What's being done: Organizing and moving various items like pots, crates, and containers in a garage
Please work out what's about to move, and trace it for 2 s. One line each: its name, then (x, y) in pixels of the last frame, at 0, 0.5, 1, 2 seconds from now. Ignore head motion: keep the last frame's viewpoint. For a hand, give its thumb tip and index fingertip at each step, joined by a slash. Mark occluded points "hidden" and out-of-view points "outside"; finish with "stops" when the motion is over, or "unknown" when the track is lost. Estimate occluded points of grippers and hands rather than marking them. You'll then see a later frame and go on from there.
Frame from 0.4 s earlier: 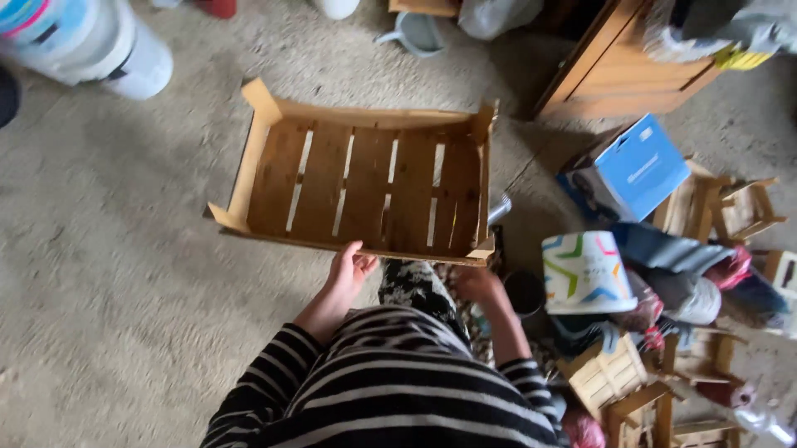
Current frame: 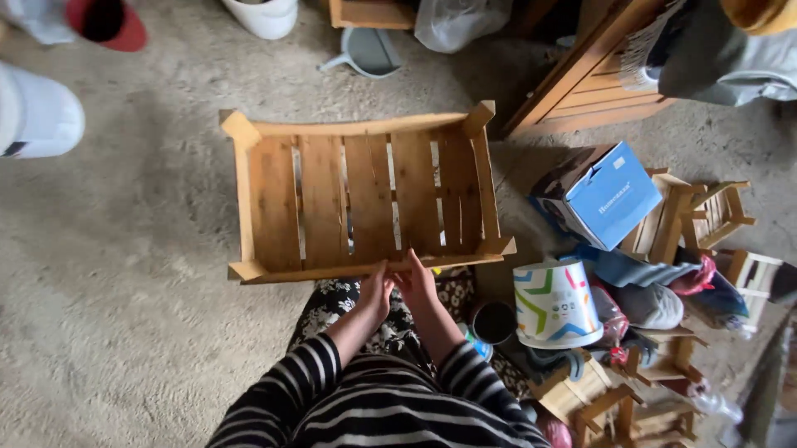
wooden slatted crate: (367, 193) (422, 170) (434, 184) (421, 100)
gray plastic dustpan: (369, 51) (369, 51) (368, 63) (294, 106)
left hand: (389, 264)/(383, 267) (297, 191)/(281, 191) (331, 70)/(334, 53) (362, 118)/(355, 122)
right hand: (407, 259)/(405, 264) (429, 224)/(435, 214) (444, 216)/(448, 218) (433, 136)/(432, 139)

